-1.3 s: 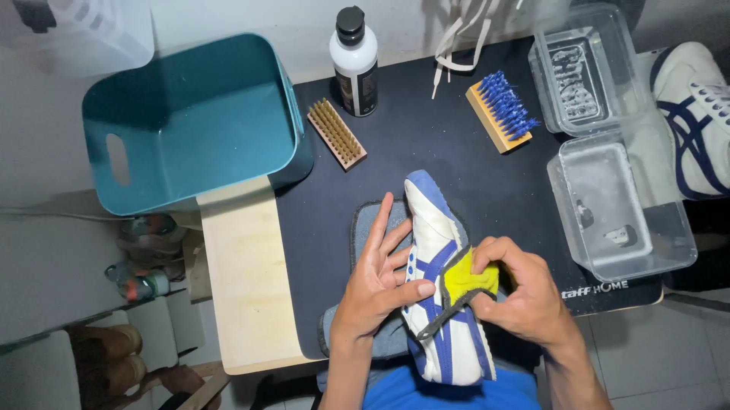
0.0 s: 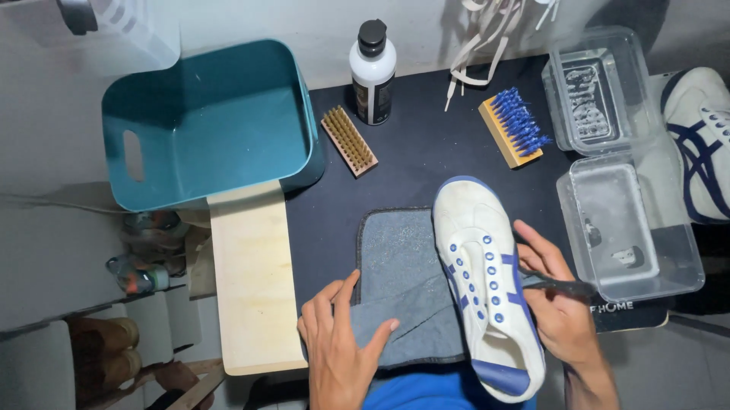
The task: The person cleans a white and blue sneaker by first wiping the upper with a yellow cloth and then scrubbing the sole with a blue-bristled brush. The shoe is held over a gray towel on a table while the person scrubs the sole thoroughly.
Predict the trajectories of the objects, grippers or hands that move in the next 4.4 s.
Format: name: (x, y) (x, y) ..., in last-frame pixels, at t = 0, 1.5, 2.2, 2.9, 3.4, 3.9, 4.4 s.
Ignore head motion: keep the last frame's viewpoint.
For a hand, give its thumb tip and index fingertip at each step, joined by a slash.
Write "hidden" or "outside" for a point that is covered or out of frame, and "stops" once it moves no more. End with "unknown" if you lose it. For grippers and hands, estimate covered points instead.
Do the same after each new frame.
left hand: (395, 321)/(355, 275) (346, 315)/(370, 303) (466, 387)/(444, 349) (507, 360)/(501, 361) outside (500, 386)/(497, 385) outside/(510, 384)
right hand: (519, 276)/(520, 224) (508, 276)/(505, 232) (508, 281)/(510, 231) stops

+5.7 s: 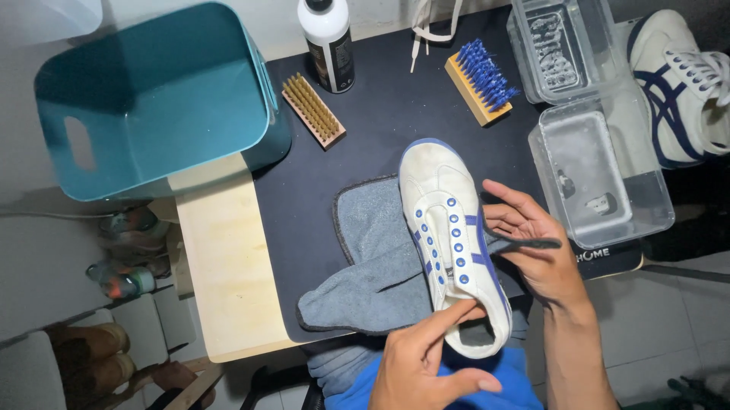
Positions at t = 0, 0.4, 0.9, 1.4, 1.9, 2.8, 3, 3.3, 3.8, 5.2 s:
white and blue unlaced sneaker: (453, 245) (430, 254) (415, 258) (398, 261) (393, 262) (376, 262) (373, 265) (371, 267) (369, 266) (368, 255)
gray and yellow two-sided cloth: (395, 260) (383, 258) (385, 262) (425, 237) (417, 241) (440, 244) (423, 242) (429, 259) (428, 256) (399, 247)
left hand: (497, 377)/(475, 296) (409, 317)/(417, 326) (380, 304)/(391, 314) (337, 287)/(339, 260) (334, 284)/(335, 294) (377, 284)/(321, 199) (371, 281)/(329, 209) (371, 283)/(322, 203) (361, 274)/(321, 212) (395, 311)/(356, 306)
right hand: (492, 249)/(487, 183) (455, 291)/(462, 242) (475, 217)/(478, 210) (445, 236)/(429, 220) (422, 255)/(413, 218) (470, 176)/(469, 157) (388, 218)/(384, 192) (399, 178)/(400, 175) (427, 197)/(432, 178) (382, 315)/(373, 314)

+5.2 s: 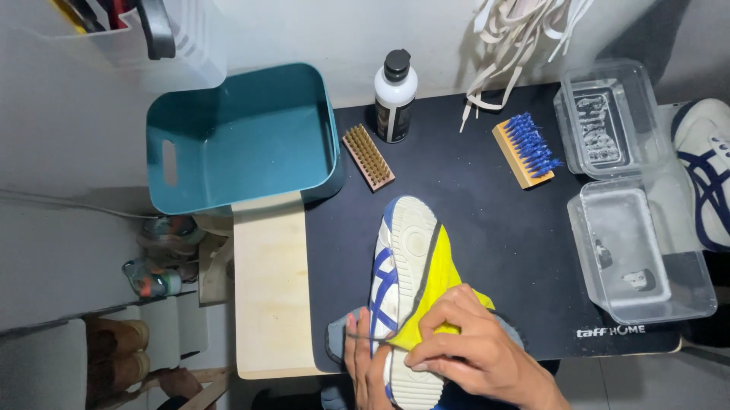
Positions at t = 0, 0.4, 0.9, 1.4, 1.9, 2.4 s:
white and blue unlaced sneaker: (405, 298) (420, 299) (431, 294) (409, 287) (437, 282) (485, 295)
gray and yellow two-sided cloth: (439, 296) (454, 299) (447, 309) (460, 304) (471, 299) (421, 299)
left hand: (426, 357)/(388, 346) (442, 369)/(444, 347) (408, 363)/(434, 339) (409, 364)/(380, 313) (442, 372)/(443, 342) (377, 335)/(359, 311)
right hand: (417, 361)/(409, 358) (474, 309)/(461, 289) (448, 335)/(442, 337) (536, 255)/(527, 253) (523, 291)/(530, 267) (535, 306)/(539, 261)

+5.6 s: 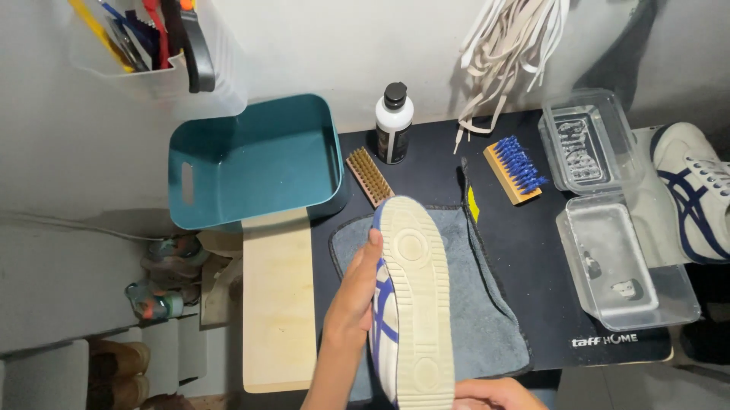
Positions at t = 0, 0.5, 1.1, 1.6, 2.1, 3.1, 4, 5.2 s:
white and blue unlaced sneaker: (411, 305) (408, 308) (407, 299) (404, 295) (404, 295) (402, 296) (417, 301) (397, 293)
blue-bristled wooden brush: (513, 171) (513, 171) (513, 171) (513, 171) (513, 171) (637, 256) (643, 292) (641, 292)
left hand: (375, 229)/(400, 229) (391, 245)/(412, 250) (383, 222)/(419, 226) (375, 220)/(416, 226) (359, 213)/(421, 222) (373, 221)/(422, 233) (436, 315)/(399, 244) (360, 355)/(379, 335)
right hand: (452, 408)/(428, 390) (486, 323)/(470, 296) (457, 291)/(454, 262) (503, 249)/(511, 217) (517, 204)/(555, 145) (707, 240)/outside (690, 267)/(704, 235) (684, 266)/(688, 235)

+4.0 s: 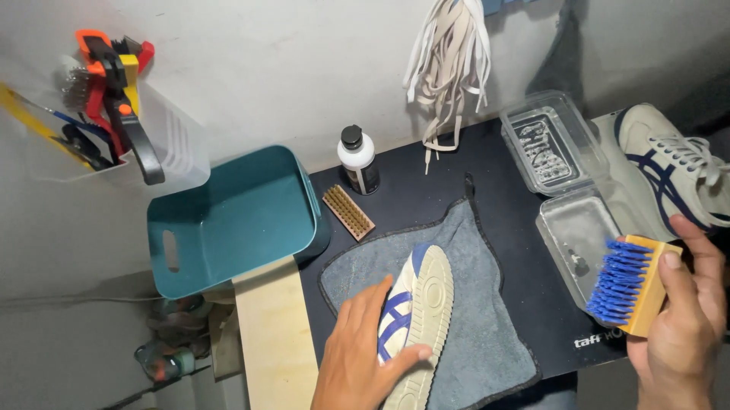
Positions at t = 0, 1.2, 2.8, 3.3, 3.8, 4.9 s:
white and blue unlaced sneaker: (413, 333) (395, 323) (391, 320) (389, 322) (386, 324) (388, 315)
blue-bristled wooden brush: (633, 285) (632, 284) (607, 164) (593, 239) (618, 249) (664, 270)
left hand: (433, 344)/(387, 276) (368, 395)/(384, 371) (351, 383)/(343, 368) unknown
right hand: (670, 255)/(677, 220) (664, 255)/(663, 222) (600, 170)/(622, 108) (581, 245)/(591, 199) (611, 259)/(616, 204) (657, 276)/(723, 223)

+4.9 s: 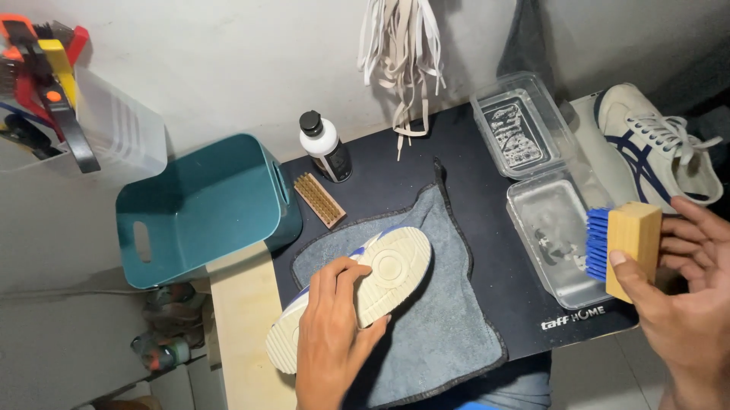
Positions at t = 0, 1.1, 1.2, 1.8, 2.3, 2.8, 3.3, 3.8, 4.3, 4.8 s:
white and blue unlaced sneaker: (351, 298) (371, 310) (370, 312) (377, 312) (373, 307) (369, 301) stops
blue-bristled wooden brush: (625, 248) (608, 236) (607, 237) (624, 235) (609, 242) (612, 242) (614, 242) (620, 245) (493, 274) (470, 292)
left hand: (385, 315)/(367, 274) (397, 337)/(393, 282) (401, 336)/(392, 280) (362, 366)/(311, 315) (356, 353)/(300, 312) (354, 346)/(285, 304) (350, 338)/(319, 317) (403, 322)/(371, 282) (426, 318)/(389, 265) (425, 308)/(390, 259)
right hand: (616, 253)/(679, 198) (606, 246)/(643, 208) (608, 247)/(644, 207) (624, 249)/(666, 217) (615, 257)/(636, 212) (619, 259)/(651, 219) (616, 259)/(648, 222) (625, 260)/(646, 221) (499, 272)/(514, 223) (464, 291)/(467, 250)

